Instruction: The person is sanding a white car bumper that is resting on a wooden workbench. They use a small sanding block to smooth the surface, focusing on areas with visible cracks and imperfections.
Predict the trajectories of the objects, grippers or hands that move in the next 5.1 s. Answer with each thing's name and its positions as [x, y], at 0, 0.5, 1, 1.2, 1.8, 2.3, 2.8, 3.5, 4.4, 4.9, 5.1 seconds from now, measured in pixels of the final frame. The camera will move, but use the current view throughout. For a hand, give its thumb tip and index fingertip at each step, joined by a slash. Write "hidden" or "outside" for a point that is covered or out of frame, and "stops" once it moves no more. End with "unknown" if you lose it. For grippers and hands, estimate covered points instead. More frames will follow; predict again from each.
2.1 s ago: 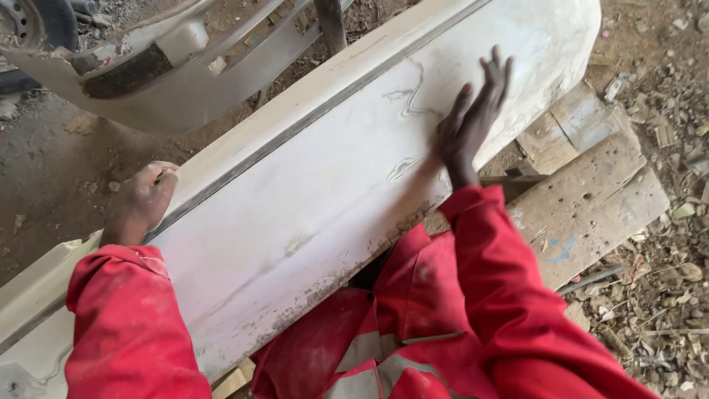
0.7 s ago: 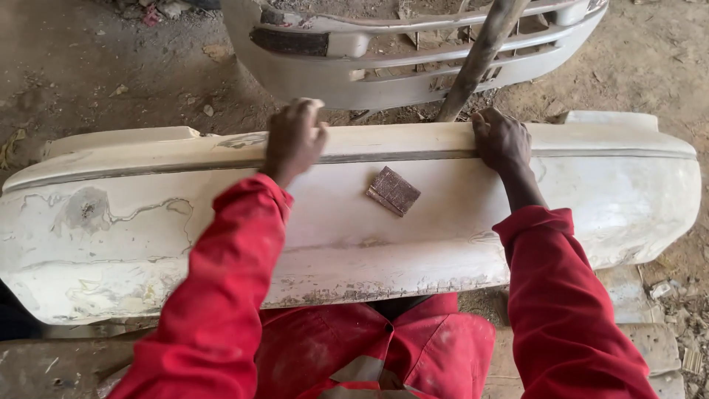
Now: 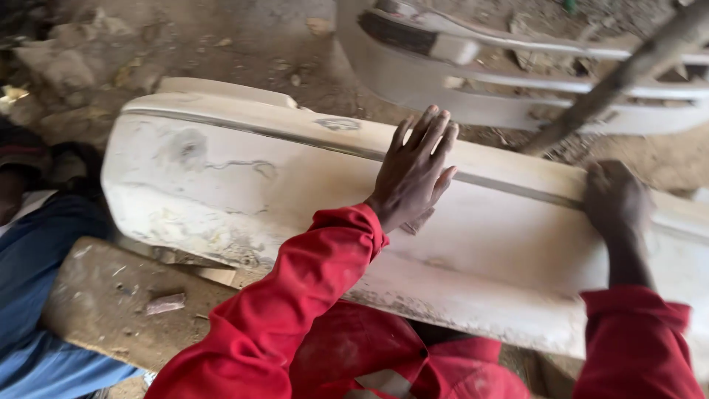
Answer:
reddish-brown square sanding block: [415, 219] [368, 210] [321, 200] [299, 196] [272, 188] [272, 188] [273, 188] [268, 187] [266, 191] [260, 199] [238, 221]
left hand: [461, 169]/[463, 126] [468, 183]/[468, 141] [312, 132]/[299, 112] [314, 133]/[304, 124] [262, 124]/[251, 89] [250, 136]/[242, 108] [284, 180]/[279, 173] [278, 178]/[275, 174] [280, 206]/[266, 171] [280, 213]/[253, 183] [239, 242]/[257, 204]
right hand: [597, 166]/[594, 168] [607, 165]/[604, 169] [611, 170]/[605, 170] [614, 171]/[607, 170] [610, 167]/[606, 171] [612, 169]/[607, 170] [615, 170]/[607, 173] [612, 168]/[608, 174] [614, 172]/[613, 174] [618, 171]/[614, 174] [622, 168]/[611, 175]

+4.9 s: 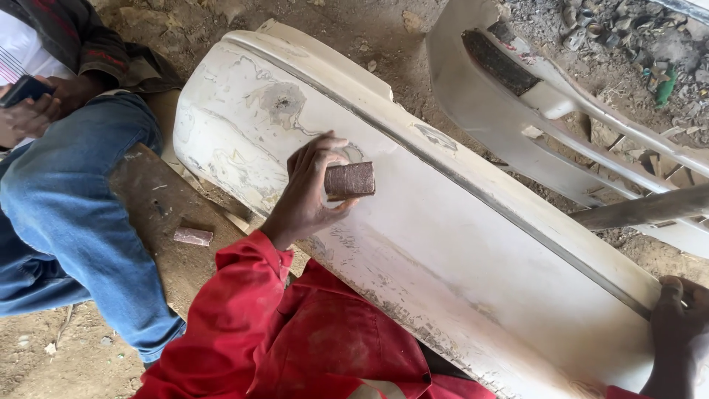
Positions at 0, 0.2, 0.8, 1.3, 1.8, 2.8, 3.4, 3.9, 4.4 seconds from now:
reddish-brown square sanding block: [349, 181] [351, 202] [372, 238] [413, 279] [341, 222] [360, 212] [390, 219] [426, 255] [431, 245]
left hand: [353, 198]/[345, 161] [339, 222]/[358, 187] [341, 227]/[402, 206] [402, 282]/[440, 247] [336, 230]/[346, 206] [355, 224]/[364, 202] [387, 240]/[400, 209] [412, 275]/[438, 254] [421, 265]/[443, 242]
right hand: [673, 280]/[666, 281] [677, 279]/[661, 280] [667, 270]/[654, 272] [668, 270]/[667, 271] [668, 273]/[666, 273] [674, 273]/[669, 272] [666, 277]/[662, 275] [663, 278]/[655, 279] [657, 273]/[652, 272]

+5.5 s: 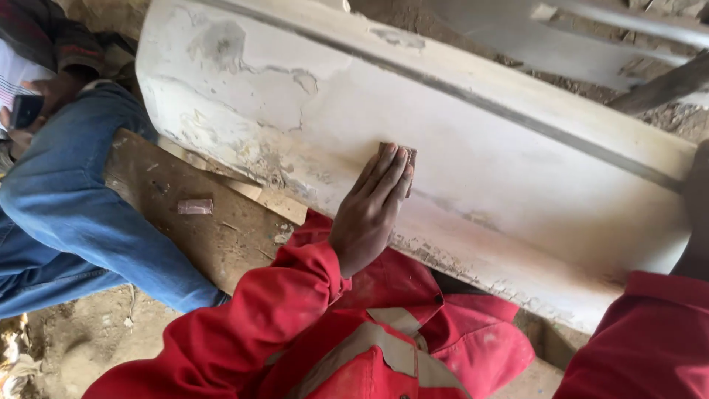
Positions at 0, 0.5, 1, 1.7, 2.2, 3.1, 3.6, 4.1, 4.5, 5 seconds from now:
reddish-brown square sanding block: [398, 168] [387, 152] [383, 112] [379, 146] [384, 162] [293, 51] [311, 45] [321, 44] [356, 110] [343, 139]
left hand: [400, 194]/[412, 167] [385, 171]/[393, 141] [390, 132]/[391, 97] [373, 162]/[390, 133] [378, 177]/[392, 149] [295, 74]/[305, 53] [314, 70]/[318, 34] [320, 66]/[331, 38] [354, 128]/[363, 100] [343, 160]/[351, 131]

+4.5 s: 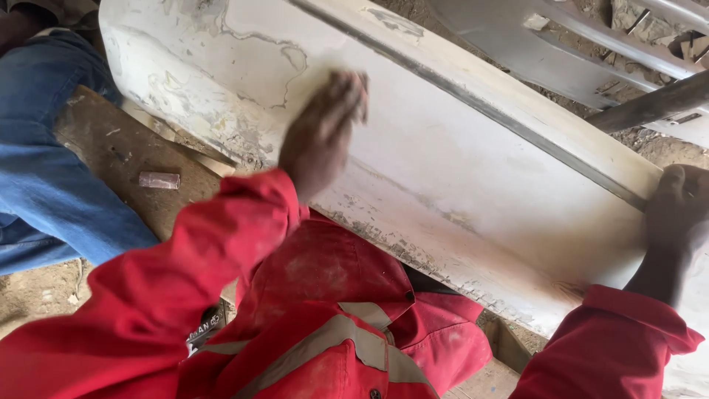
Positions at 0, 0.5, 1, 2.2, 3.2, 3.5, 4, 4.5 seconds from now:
reddish-brown square sanding block: [351, 95] [335, 125] [326, 115] [266, 120] [326, 126] [338, 148] [352, 111] [356, 85]
left hand: [347, 115]/[361, 87] [333, 148]/[345, 118] [324, 137]/[337, 108] [262, 139]/[267, 106] [309, 145]/[332, 117] [334, 168]/[345, 142] [351, 131]/[364, 103] [356, 105]/[367, 74]
right hand: [678, 171]/[672, 174] [677, 172]/[671, 173] [681, 172]/[668, 178] [681, 171]/[673, 194] [672, 183]/[683, 160] [680, 170]/[656, 191] [682, 168]/[666, 174] [689, 162]/[662, 181]

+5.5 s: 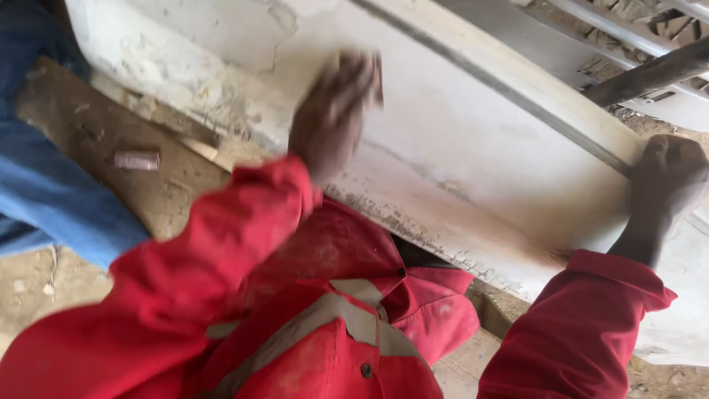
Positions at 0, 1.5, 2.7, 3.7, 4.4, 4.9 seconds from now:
reddish-brown square sanding block: [364, 79] [379, 129] [328, 81] [335, 81] [307, 95] [311, 97]
left hand: [367, 89]/[378, 63] [373, 152]/[392, 127] [326, 104]/[338, 73] [337, 104]/[346, 73] [308, 115]/[317, 84] [312, 121]/[325, 89]
right hand: [663, 141]/[658, 141] [663, 140]/[653, 143] [659, 142]/[657, 146] [655, 144]/[653, 147] [655, 145]/[648, 149] [658, 145]/[644, 152]

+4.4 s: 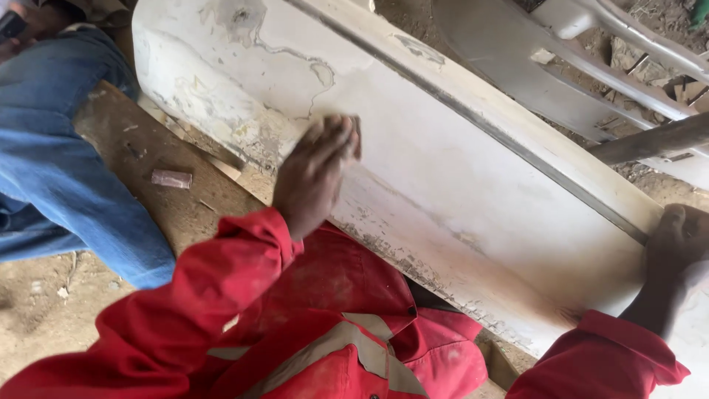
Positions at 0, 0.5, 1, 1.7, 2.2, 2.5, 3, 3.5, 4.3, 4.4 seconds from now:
reddish-brown square sanding block: [345, 137] [349, 140] [378, 119] [371, 90] [400, 147] [368, 63] [334, 44] [340, 82] [369, 118] [379, 164]
left hand: [342, 155]/[354, 129] [347, 161]/[362, 134] [382, 133]/[390, 106] [361, 102]/[378, 73] [387, 160]/[409, 139] [362, 75]/[366, 46] [339, 54]/[338, 32] [341, 94]/[343, 65] [370, 134]/[376, 106] [379, 186]/[390, 158]

